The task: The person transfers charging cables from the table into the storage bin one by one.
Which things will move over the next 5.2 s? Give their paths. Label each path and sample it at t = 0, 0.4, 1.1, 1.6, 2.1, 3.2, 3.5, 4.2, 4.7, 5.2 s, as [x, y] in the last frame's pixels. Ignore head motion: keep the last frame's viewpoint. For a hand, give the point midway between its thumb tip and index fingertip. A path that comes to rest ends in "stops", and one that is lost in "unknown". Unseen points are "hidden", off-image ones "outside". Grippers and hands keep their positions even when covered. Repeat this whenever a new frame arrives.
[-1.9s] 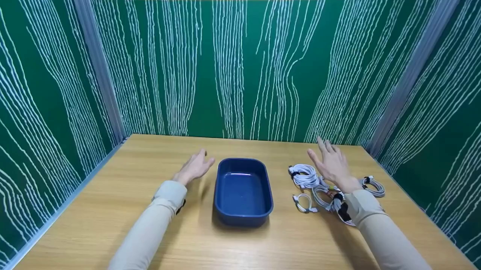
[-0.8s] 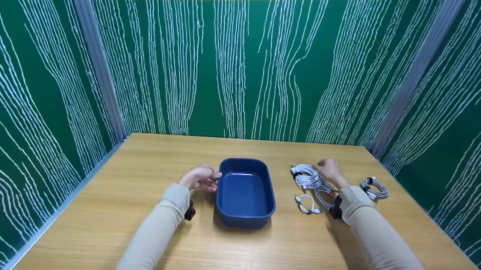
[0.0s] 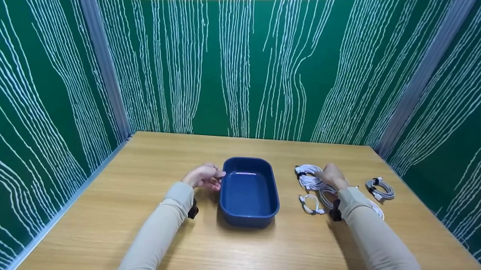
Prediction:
thick white cable bundle with black strap: [310, 177] [308, 177] [308, 177] [307, 174] [304, 171] [293, 164] [290, 164] [274, 163] [265, 163] [257, 166]
right hand: [329, 174] [328, 174] [326, 172] [324, 170] [322, 166] [311, 159] [307, 158] [292, 156] [282, 157] [273, 159]

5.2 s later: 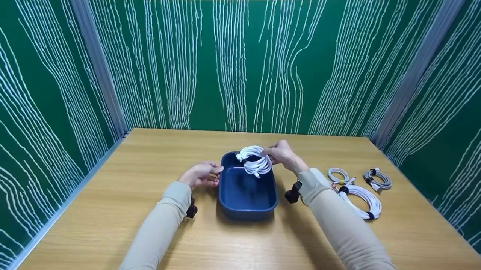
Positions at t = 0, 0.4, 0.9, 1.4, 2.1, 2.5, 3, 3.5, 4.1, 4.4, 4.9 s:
thick white cable bundle with black strap: [255, 160] [250, 164] [247, 175] stops
small thin white cable loop: [308, 197] [308, 197] [308, 197] [308, 197] [308, 197] [305, 197] [301, 195] [301, 191] [296, 185] [294, 181] [289, 174]
right hand: [271, 153] [266, 156] [272, 147] [300, 156] [314, 185] [314, 187] [312, 185] [313, 181] [309, 174] [307, 170] [303, 165]

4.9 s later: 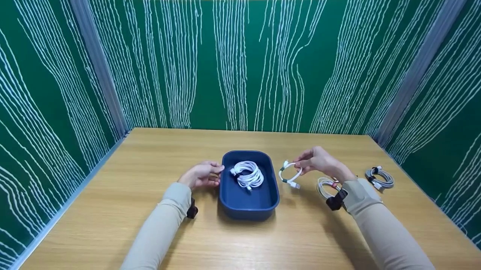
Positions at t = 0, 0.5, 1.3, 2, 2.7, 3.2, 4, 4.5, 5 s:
small thin white cable loop: [290, 173] [285, 171] [270, 171] [259, 176] [249, 183] [244, 186] [240, 194] [238, 198] [238, 198]
right hand: [304, 164] [299, 160] [284, 161] [272, 164] [261, 171] [257, 174] [252, 177] [270, 167] [281, 165]

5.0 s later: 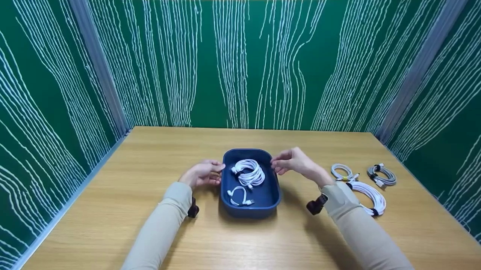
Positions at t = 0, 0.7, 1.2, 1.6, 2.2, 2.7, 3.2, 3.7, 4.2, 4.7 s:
white cable coil with red tie: [331, 186] [331, 186] [331, 186] [331, 186] [331, 186] [331, 188] [332, 186] [328, 183] [324, 181] [318, 179]
right hand: [282, 163] [300, 161] [319, 163] [332, 169] [338, 178] [339, 181] [339, 176] [338, 174] [335, 172] [329, 171]

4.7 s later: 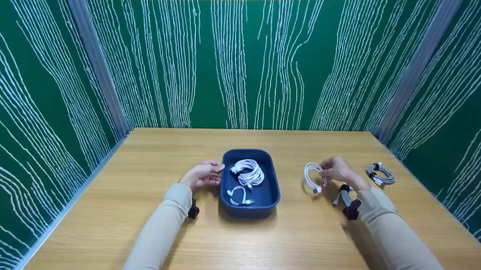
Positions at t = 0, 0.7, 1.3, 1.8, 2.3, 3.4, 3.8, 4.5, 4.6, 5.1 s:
white cable coil with red tie: [316, 178] [310, 176] [306, 175] [304, 175] [301, 174] [297, 172] [294, 170] [288, 168] [286, 168] [281, 168]
right hand: [328, 170] [322, 169] [319, 168] [316, 168] [314, 168] [309, 164] [307, 163] [300, 161] [299, 160] [294, 160]

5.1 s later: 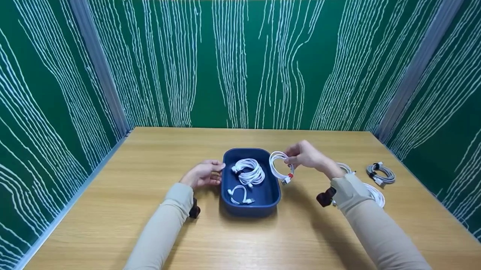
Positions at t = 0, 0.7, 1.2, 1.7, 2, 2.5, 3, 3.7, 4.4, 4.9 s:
white cable coil with red tie: [281, 167] [272, 171] [265, 176] [258, 190] [258, 194] stops
right hand: [294, 159] [283, 162] [277, 166] [273, 168] [283, 162] [319, 157] [356, 165] [371, 183] [375, 188] [376, 185]

